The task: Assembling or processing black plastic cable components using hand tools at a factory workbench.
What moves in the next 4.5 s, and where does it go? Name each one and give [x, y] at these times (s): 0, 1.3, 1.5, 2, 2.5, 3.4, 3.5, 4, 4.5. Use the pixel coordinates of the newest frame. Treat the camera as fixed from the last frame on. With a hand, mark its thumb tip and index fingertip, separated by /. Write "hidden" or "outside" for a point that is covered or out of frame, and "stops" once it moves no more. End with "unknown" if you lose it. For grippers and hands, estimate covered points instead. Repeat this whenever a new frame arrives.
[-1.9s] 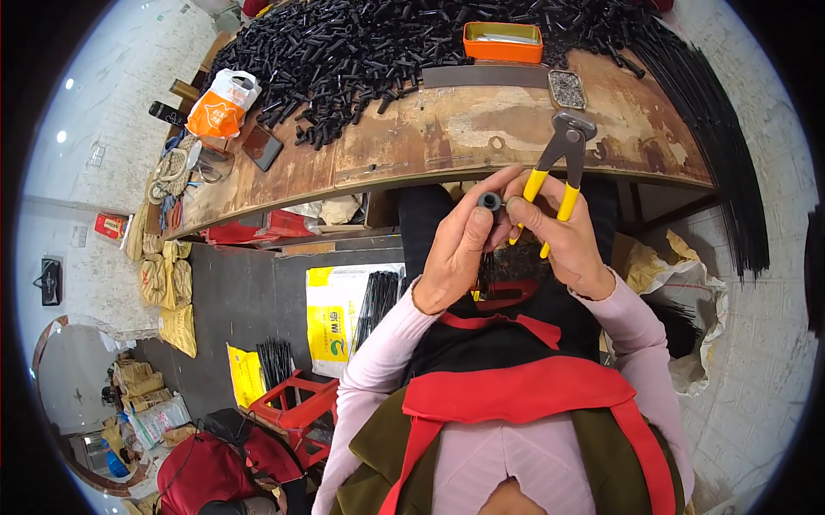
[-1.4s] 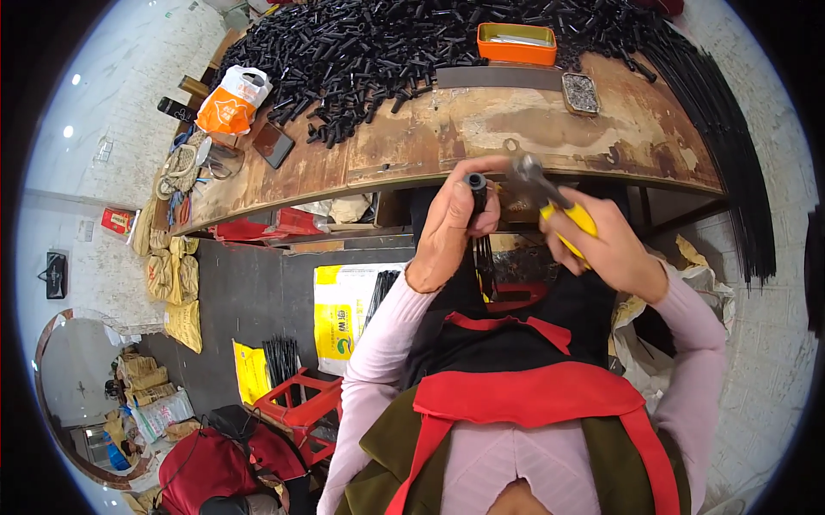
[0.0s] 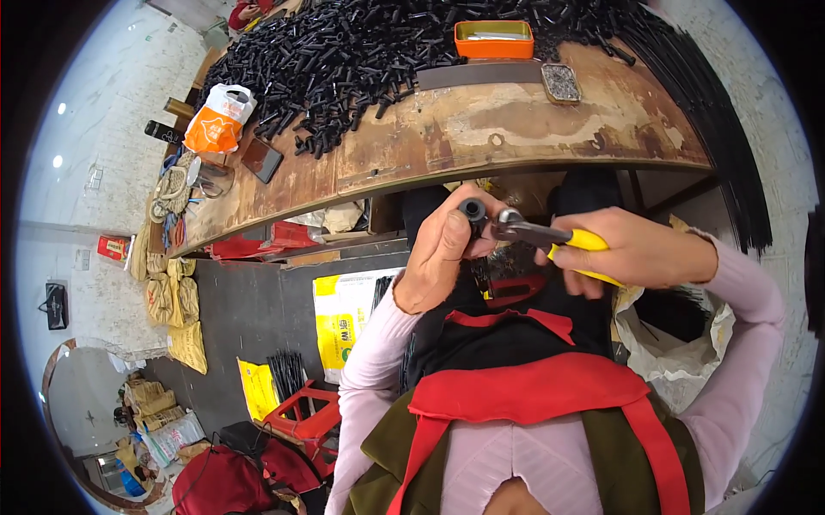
yellow-handled end-cutting pliers: [554, 241] [529, 226] [544, 221] [533, 202] [557, 83] [577, 88] [568, 113] [573, 178] [572, 181]
black rib assembly with tubular cap: [474, 227] [466, 211] [475, 212] [469, 208] [462, 217] [480, 234] [481, 218] [494, 227] [491, 225]
left hand: [459, 218]/[497, 224] [442, 193]/[491, 201] [458, 194]/[494, 206] [440, 194]/[488, 192] [444, 212]/[477, 216] [474, 212]/[502, 217] [471, 199]/[499, 189] [479, 211]/[510, 185] [478, 208]/[510, 183]
right hand: [557, 261]/[553, 272] [536, 246]/[528, 250] [547, 237]/[547, 247] [530, 224]/[519, 236] [575, 86]/[569, 80] [554, 97]/[553, 105] [544, 128]/[541, 133] [519, 213]/[523, 194] [515, 211]/[522, 191]

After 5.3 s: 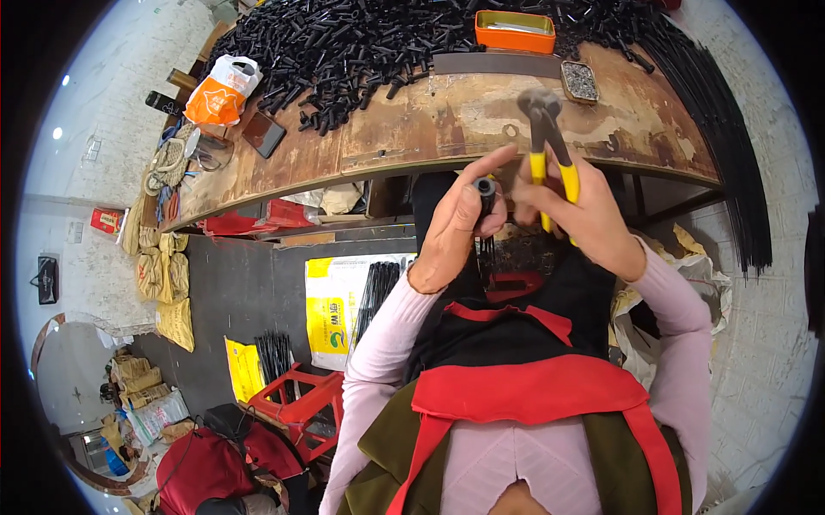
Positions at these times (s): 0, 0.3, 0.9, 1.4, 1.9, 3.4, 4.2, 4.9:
yellow-handled end-cutting pliers: [550, 154] [565, 220] [562, 235] [579, 257] [557, 253] [659, 114] [671, 133] [665, 139]
black rib assembly with tubular cap: [486, 206] [503, 204] [499, 215] [504, 242] [482, 221] [312, 333] [392, 333] hidden
left hand: [469, 186]/[505, 155] [487, 180]/[517, 191] [483, 192]/[515, 210] [504, 234]/[520, 239] [467, 206]/[516, 203] [302, 222]/[306, 224] [412, 336]/[405, 335] [497, 257]/[503, 257]
right hand: [526, 190]/[529, 178] [562, 238]/[569, 242] [559, 246]/[545, 248] [570, 266]/[577, 283] [560, 269]/[542, 244] [664, 121]/[667, 106] [667, 119]/[667, 106] [712, 189]/[709, 187]

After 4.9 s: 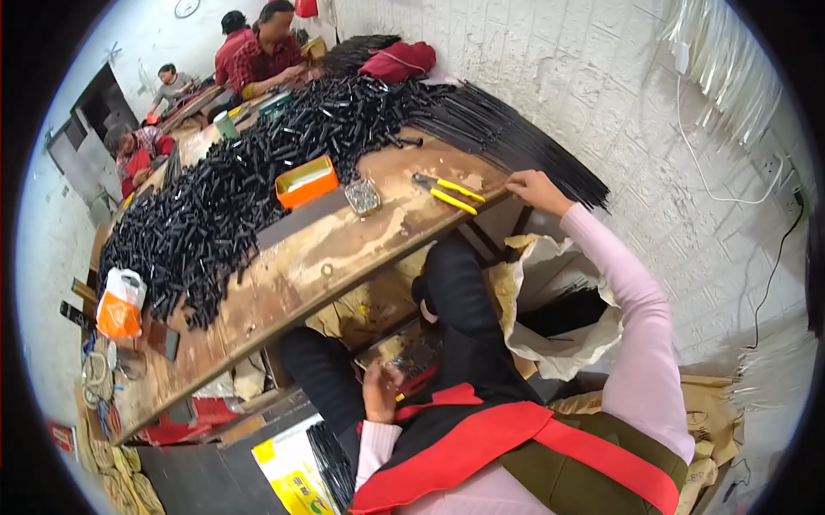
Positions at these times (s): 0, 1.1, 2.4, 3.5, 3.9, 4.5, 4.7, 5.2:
bunch of thin black ribs: hidden hidden [388, 98] [283, 221] [307, 223] [411, 219] [387, 224] [259, 222]
left hand: [382, 368]/[388, 365] [411, 366]/[418, 368] [364, 308]/[376, 297] [302, 288]/[315, 278] [320, 290]/[338, 283] [391, 318]/[411, 311] [375, 301]/[402, 295] [277, 226]/[289, 220]
right hand: [511, 193]/[509, 193] [489, 164]/[492, 157] [368, 66]/[364, 85] [496, 163]/[500, 156] [498, 151]/[499, 149] [500, 152]/[501, 149] [499, 127]/[501, 128] [335, 102]/[344, 107]

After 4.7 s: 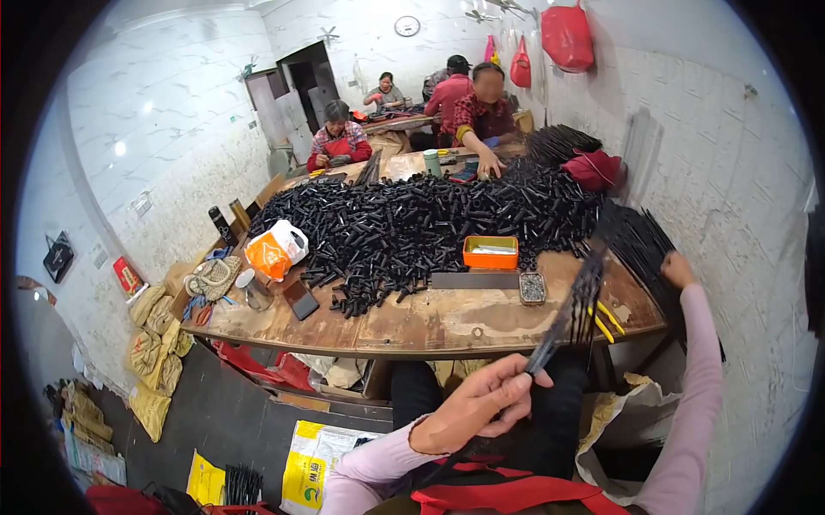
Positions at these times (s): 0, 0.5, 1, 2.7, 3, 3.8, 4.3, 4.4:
bunch of thin black ribs: [561, 328] [458, 272] [409, 272] [484, 315] [487, 313] [468, 287] [455, 327] [460, 321]
left hand: [526, 380]/[543, 384] [471, 284]/[482, 284] [413, 285]/[429, 290] [488, 334]/[504, 331] [480, 326]/[506, 332] [449, 260]/[485, 267] [440, 260]/[458, 269] [438, 273]/[450, 275]
right hand: [663, 264]/[664, 264] [550, 202]/[554, 208] [457, 301]/[440, 300] [633, 398]/[624, 389] outside [453, 230]/[440, 232] [451, 354]/[444, 353] [454, 344]/[447, 340]

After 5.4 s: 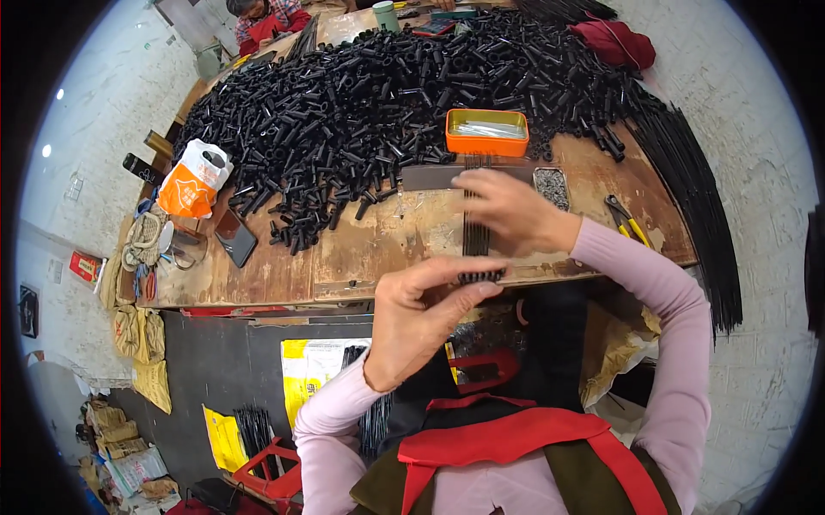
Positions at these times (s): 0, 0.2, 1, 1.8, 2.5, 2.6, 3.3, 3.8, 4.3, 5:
bunch of thin black ribs: [478, 251] [477, 247] [471, 271] [476, 272] [476, 248] [474, 243] [476, 278] [469, 276] [465, 280] [468, 289]
thin metal wire: hidden hidden hidden hidden [489, 119] [481, 114] [455, 306] [516, 266] [482, 234] [482, 252]
left hand: [479, 290]/[490, 268] [483, 297]/[493, 274] [482, 251]/[487, 220] [481, 259]/[487, 229] [492, 299]/[510, 257] [486, 283]/[501, 241] [479, 275]/[498, 229] [469, 255]/[475, 209] [464, 249]/[473, 219] [472, 259]/[482, 232]
right hand: [473, 216]/[462, 204] [486, 136]/[485, 134] [491, 281]/[483, 259] [513, 171]/[509, 165] [499, 125]/[496, 123] [502, 120]/[499, 117] [466, 334]/[463, 328] [549, 293]/[533, 276] [541, 263]/[502, 237] [538, 267]/[515, 250]

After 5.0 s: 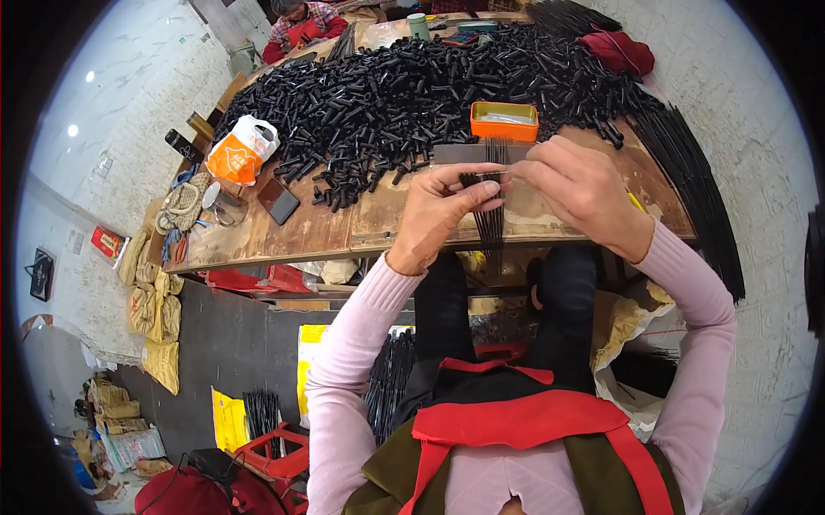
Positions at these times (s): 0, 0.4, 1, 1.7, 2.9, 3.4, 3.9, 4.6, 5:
thin metal wire: [499, 173] [507, 176] [507, 170] [523, 167] [498, 176] [510, 173] hidden hidden [435, 237]
left hand: [492, 186]/[499, 169] [497, 189]/[504, 168] [497, 186]/[510, 168] [499, 187]/[509, 166] [494, 191]/[504, 170] [502, 191]/[514, 171] [503, 210]/[509, 182] [498, 250]/[501, 213] [500, 255]/[518, 209]
right hand: [542, 188]/[523, 168] [545, 190]/[524, 170] [561, 196]/[535, 163] [576, 192]/[551, 159] [543, 190]/[527, 171] [557, 188]/[534, 159] [495, 227]/[485, 211] [483, 238]/[486, 224] [520, 138]/[517, 133]

